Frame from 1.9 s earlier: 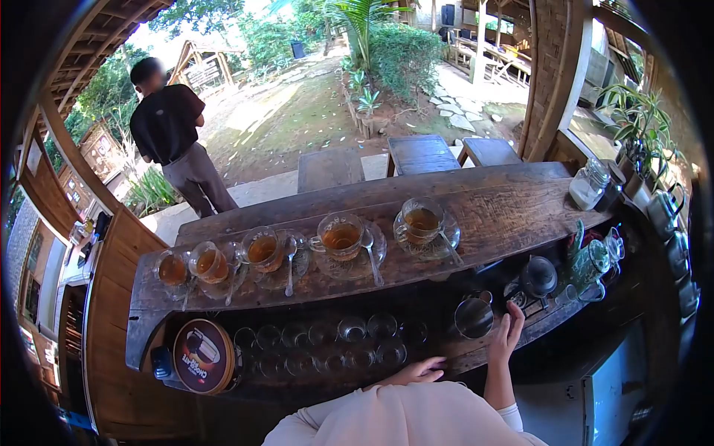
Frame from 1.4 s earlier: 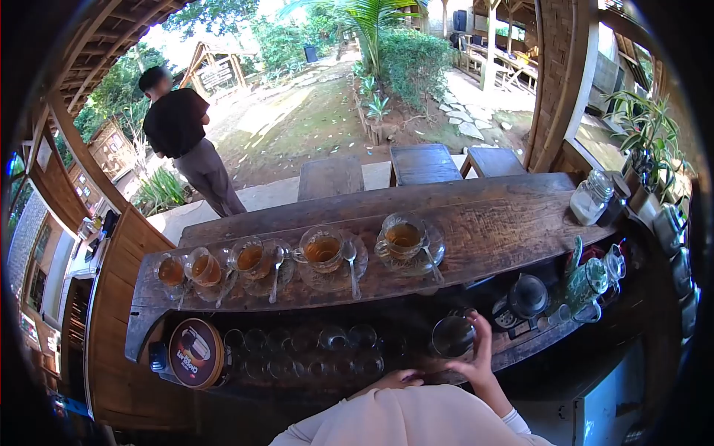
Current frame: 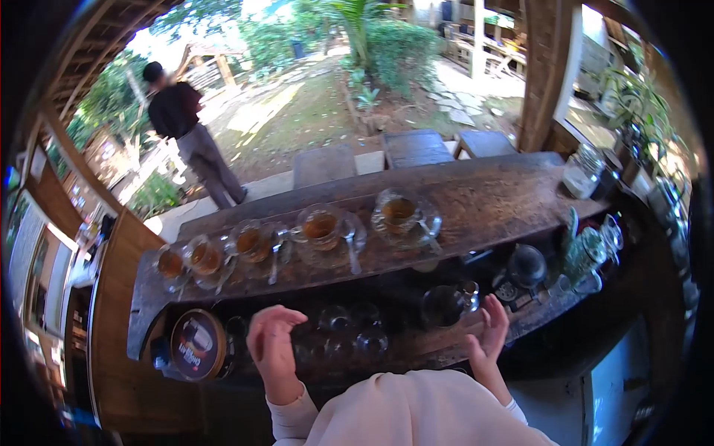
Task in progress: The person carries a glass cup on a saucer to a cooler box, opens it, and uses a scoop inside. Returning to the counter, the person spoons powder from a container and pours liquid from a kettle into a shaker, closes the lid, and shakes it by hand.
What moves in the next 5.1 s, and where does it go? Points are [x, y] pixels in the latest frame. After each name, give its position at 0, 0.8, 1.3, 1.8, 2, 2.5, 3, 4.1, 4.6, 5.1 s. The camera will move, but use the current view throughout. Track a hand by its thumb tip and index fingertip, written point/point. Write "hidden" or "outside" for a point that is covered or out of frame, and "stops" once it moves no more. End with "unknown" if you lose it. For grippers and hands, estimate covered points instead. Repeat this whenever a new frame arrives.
clear plastic powder container: [162, 355] [162, 355] [162, 355] [165, 364] [164, 363] [166, 362] [160, 363] [148, 349] [187, 323] [303, 297]
blue container lid: [158, 350] [158, 350] [158, 350] [161, 358] [162, 356] [164, 356] [156, 358] [142, 340] [179, 311] [292, 279]
left hand: [278, 326]/[285, 310] [172, 405]/[167, 395] [168, 400]/[162, 393] [171, 373]/[155, 372] [176, 370]/[150, 365] [175, 359]/[151, 361] [168, 362]/[147, 367] [160, 351]/[128, 351] [201, 338]/[152, 314] [310, 325]/[248, 263]
right hand: [466, 338]/[497, 302] [229, 359]/[202, 328] [170, 355]/[147, 329] [180, 356]/[163, 341] [177, 355]/[162, 341] [172, 345]/[167, 338] [168, 348]/[159, 344] [154, 330]/[146, 317] [214, 321]/[194, 292] [353, 305]/[324, 277]

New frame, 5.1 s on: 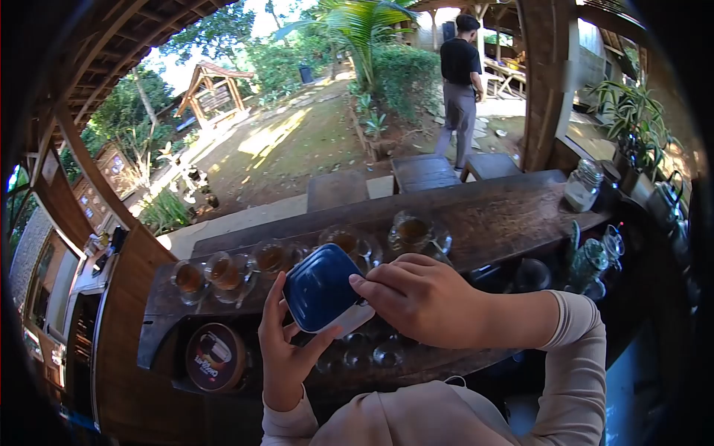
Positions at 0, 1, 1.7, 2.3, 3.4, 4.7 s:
clear plastic powder container: [335, 303] [513, 335] [507, 341] [503, 340] [508, 338] [496, 335]
blue container lid: [324, 288] [530, 325] [519, 331] [512, 331] [525, 327] [473, 352]
metal spoon: [359, 301] [544, 354] [531, 350] [525, 345] hidden [506, 333]
left hand: [341, 329]/[283, 273] [511, 358]/[511, 303] [510, 358]/[501, 315] [510, 357]/[496, 311] [518, 350]/[525, 308] [464, 346]/[477, 347]
right hand: [382, 307]/[359, 282] [543, 356]/[548, 335] [527, 355]/[533, 336] [522, 348]/[525, 335] [520, 346]/[522, 337] [517, 338]/[518, 332]

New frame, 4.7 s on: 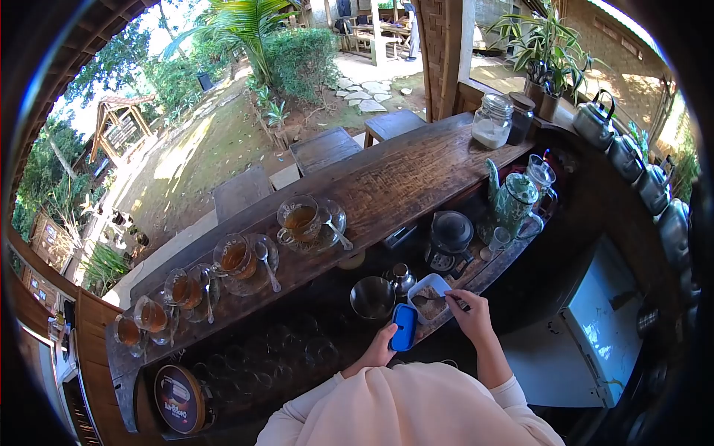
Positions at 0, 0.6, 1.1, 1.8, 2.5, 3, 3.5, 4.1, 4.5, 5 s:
clear plastic powder container: [430, 298] [430, 298] [430, 298] [430, 298] [430, 298] [430, 298] [430, 298] [432, 298] [444, 295] [443, 293]
blue container lid: [403, 328] [409, 331] [408, 327] [411, 334] [395, 343] [393, 343] [407, 349] [417, 338] [424, 326] [435, 284]
metal spoon: [436, 298] [438, 300] [438, 299] [440, 299] [394, 290] [426, 301] [438, 300] [442, 304] [455, 305] [464, 293]
left hand: [393, 324]/[411, 318] [411, 337]/[418, 316] [411, 340]/[417, 315] [415, 349]/[421, 323] [400, 356]/[398, 322] [400, 358]/[398, 325] [412, 369]/[414, 327] [427, 362]/[422, 319] [435, 357]/[430, 300] [449, 313]/[427, 253]
right hand: [451, 300]/[450, 293] [445, 307]/[444, 299] [460, 299]/[456, 295] [468, 298]/[464, 296] [430, 293]/[427, 287] [436, 306]/[434, 300] [454, 305]/[457, 299] [423, 326]/[462, 286] [431, 327]/[468, 285] [431, 328]/[465, 264]

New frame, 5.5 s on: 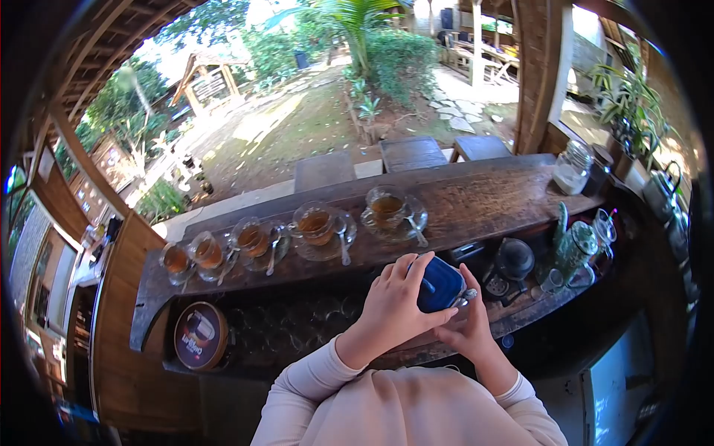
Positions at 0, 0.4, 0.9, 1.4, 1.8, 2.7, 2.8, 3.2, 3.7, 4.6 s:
clear plastic powder container: [447, 297] [363, 298] [272, 325] [222, 344] [183, 335] stops
blue container lid: [440, 284] [346, 290] [252, 323] [203, 344] [166, 332] [169, 328] stops
metal spoon: [466, 295] [382, 293] [281, 319] [223, 342] hidden hidden hidden hidden hidden hidden
left hand: [449, 311]/[432, 253] [371, 311]/[335, 262] [279, 334]/[235, 302] [222, 349]/[187, 330] [179, 331]/[152, 320] [177, 337]/[158, 335] [178, 337]/[158, 335] [157, 337]/[142, 342] [145, 315]/[129, 305] [241, 281]/[236, 232]
right hand: [430, 333]/[464, 265] [362, 335]/[369, 268] [282, 358]/[263, 300] [228, 371]/[203, 329] [184, 354]/[170, 320] [183, 345]/[174, 307] [184, 345]/[175, 306] [186, 345]/[180, 298] [171, 337]/[163, 289] [284, 272]/[282, 216]

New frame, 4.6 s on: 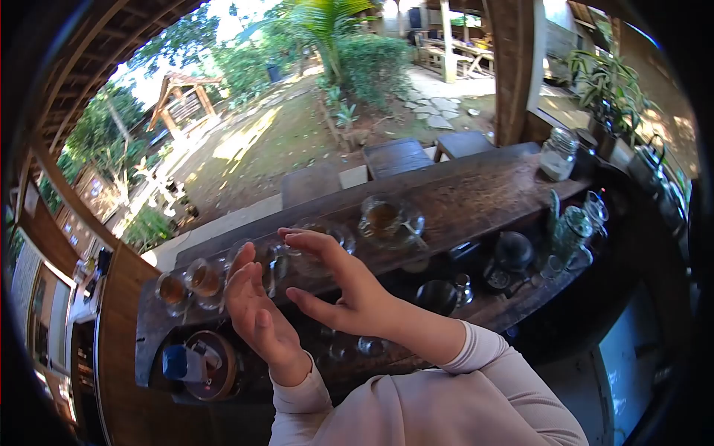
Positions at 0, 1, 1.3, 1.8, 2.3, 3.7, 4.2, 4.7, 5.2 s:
green speckled enamel kettle: [569, 234] [569, 234] [569, 234] [569, 234] [569, 234] [566, 243] [570, 276] [569, 314] [524, 328]
small clear measuring glass: [552, 266] [552, 266] [554, 267] [540, 281] [532, 279] [532, 279] [532, 279] hidden hidden
left hand: [256, 313]/[242, 261] [445, 321]/[418, 277] [448, 321]/[415, 276] [448, 322]/[419, 277] [445, 323]/[419, 277] [440, 322]/[413, 280] [442, 325]/[418, 281] [421, 303]/[425, 283] [475, 354]/[486, 318]
right hand: [298, 297]/[289, 240] [557, 272]/[575, 268] [542, 275]/[553, 269] [528, 291]/[536, 282] [537, 296]/[549, 279] [589, 249]/[592, 245] [595, 287]/[598, 280] [600, 326]/[603, 315] [567, 326]/[567, 309]

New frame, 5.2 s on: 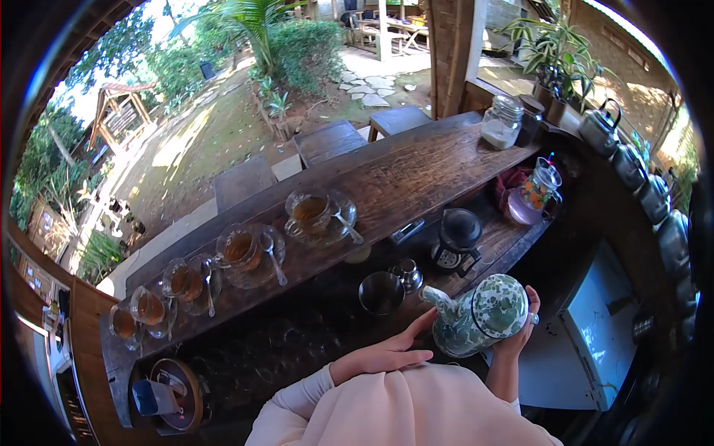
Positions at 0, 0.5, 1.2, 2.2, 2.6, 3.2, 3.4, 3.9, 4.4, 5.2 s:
green speckled enamel kettle: [482, 316] [462, 312] [452, 310] [449, 309] [448, 306] [449, 298] stops
left hand: [431, 351]/[438, 309] [422, 338]/[424, 307] [418, 334]/[423, 308] [415, 353]/[426, 309] [413, 352]/[425, 306] [415, 347]/[427, 300] stops
right hand: [531, 306]/[528, 287] [508, 301]/[517, 278] [500, 295]/[511, 268] [497, 294]/[505, 266] [496, 290]/[504, 262] [497, 284]/[506, 256] [497, 283]/[505, 256] unknown

